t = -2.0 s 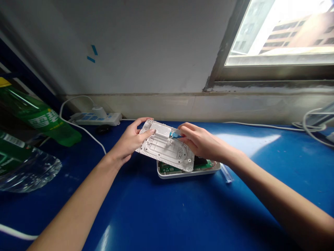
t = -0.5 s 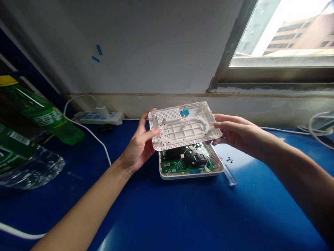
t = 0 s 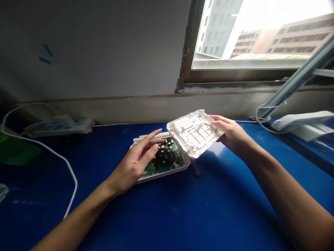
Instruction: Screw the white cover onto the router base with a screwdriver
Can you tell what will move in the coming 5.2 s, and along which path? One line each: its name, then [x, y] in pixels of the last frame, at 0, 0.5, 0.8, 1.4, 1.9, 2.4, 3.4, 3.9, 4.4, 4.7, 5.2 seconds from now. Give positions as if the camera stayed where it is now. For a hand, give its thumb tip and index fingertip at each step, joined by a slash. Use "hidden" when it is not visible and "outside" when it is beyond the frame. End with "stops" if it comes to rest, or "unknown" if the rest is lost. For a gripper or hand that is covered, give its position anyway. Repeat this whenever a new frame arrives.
white router cover: [195, 132] [214, 134] stops
white router base: [163, 162] [157, 156] [157, 155] [160, 156] [160, 160] [157, 160] [156, 160] [156, 160] stops
green circuit board: [163, 158] [157, 152] [157, 153] [161, 153] [160, 156] [158, 156] stops
clear-handled screwdriver: [194, 166] [194, 166] [194, 166] [194, 166] [194, 166] [194, 162] [191, 148] [198, 152] [197, 155] [197, 157] [197, 160]
left hand: [158, 145]/[161, 130] [191, 172]/[186, 137] [188, 172]/[189, 139] [184, 178]/[183, 139] [152, 179]/[157, 143] [149, 177]/[154, 144] [150, 177]/[154, 146] [150, 178]/[154, 146] [151, 178]/[154, 147] [151, 178]/[155, 147] [150, 169]/[152, 145]
right hand: [209, 122]/[203, 118] [224, 129]/[223, 127] [205, 130]/[203, 122] [204, 135]/[201, 128] [187, 149]/[186, 149] [186, 154]/[185, 153] [185, 151]/[182, 149] [193, 158]/[193, 158] unknown

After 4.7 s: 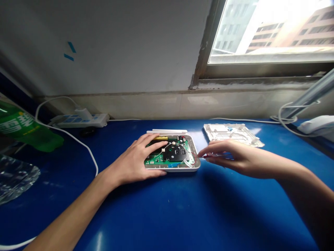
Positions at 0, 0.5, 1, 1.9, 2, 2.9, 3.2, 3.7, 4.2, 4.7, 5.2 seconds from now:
green circuit board: [170, 152] [169, 152] [170, 150] [169, 151] [169, 151] [170, 150] [168, 150] [168, 150] [165, 149] [163, 140] [166, 139]
clear-handled screwdriver: [214, 155] [214, 159] [221, 157] [209, 155] [209, 155] [202, 163] stops
left hand: [164, 173]/[167, 143] [163, 165]/[165, 141] [159, 161]/[167, 149] [160, 161]/[163, 152] [160, 161]/[163, 152] [160, 161]/[165, 157] [152, 157]/[167, 148] [143, 152]/[164, 150] [151, 153]/[160, 149] [152, 150]/[162, 147] [142, 144]/[154, 121]
right hand: [208, 162]/[199, 158] [206, 162]/[196, 159] [214, 160]/[202, 156] [204, 151]/[202, 154] [203, 151]/[203, 155] [196, 154]/[181, 150] [195, 155]/[181, 150] [193, 158]/[180, 153] [193, 158]/[178, 151] [186, 134]/[185, 121] [189, 132]/[189, 122]

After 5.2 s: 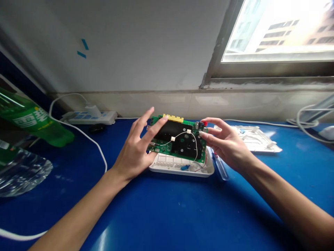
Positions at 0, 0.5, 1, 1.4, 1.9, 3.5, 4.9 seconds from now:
green circuit board: [177, 139] [180, 140] [185, 140] [187, 147] [186, 143] [183, 150] [172, 148]
left hand: [152, 143]/[167, 120] [170, 146]/[167, 128] [169, 148]/[167, 142] [165, 153]/[171, 152] [171, 153]/[170, 150] [158, 153]/[174, 151] [159, 135]/[155, 127]
right hand: [202, 133]/[201, 123] [208, 136]/[209, 122] [204, 146]/[202, 138] [208, 150]/[203, 138] [206, 144]/[204, 140] [202, 154]/[193, 147] [199, 149]/[195, 130]

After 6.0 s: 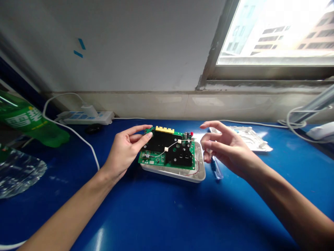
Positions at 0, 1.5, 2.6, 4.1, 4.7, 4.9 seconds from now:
white router base: [173, 169] [173, 169] [173, 169] [175, 161] [178, 159] [178, 159]
green circuit board: [168, 149] [171, 154] [172, 155] [173, 157] [176, 156] [176, 156]
left hand: [157, 134]/[152, 126] [160, 140]/[151, 132] [161, 146]/[151, 136] [157, 160]/[154, 136] [155, 165]/[157, 140] [157, 168]/[158, 140]
right hand: [203, 142]/[201, 128] [195, 151]/[190, 144] [193, 151]/[192, 149] [190, 145]/[191, 149] [191, 144]/[190, 145] [190, 144]/[191, 146]

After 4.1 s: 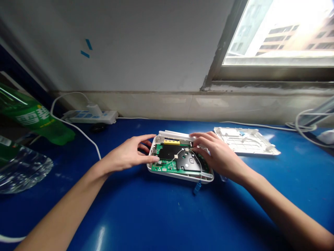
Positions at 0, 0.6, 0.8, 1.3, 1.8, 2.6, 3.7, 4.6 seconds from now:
left hand: [161, 160]/[158, 136] [159, 165]/[160, 140] [161, 169]/[162, 140] [159, 175]/[163, 138] [159, 177]/[161, 136] [160, 182]/[162, 139] [161, 181]/[162, 149] [159, 185]/[162, 150]

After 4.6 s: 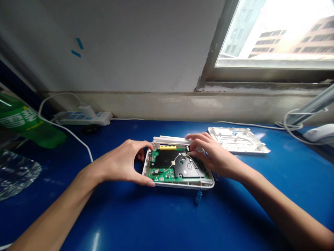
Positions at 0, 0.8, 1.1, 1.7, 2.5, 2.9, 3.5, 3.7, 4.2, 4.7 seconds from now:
left hand: [153, 186]/[157, 151] [151, 189]/[154, 154] [149, 194]/[156, 150] [151, 190]/[157, 151] [152, 184]/[154, 149] [153, 183]/[156, 147] [154, 170]/[158, 141] [151, 160]/[157, 141] [152, 159]/[156, 145] [152, 158]/[152, 143]

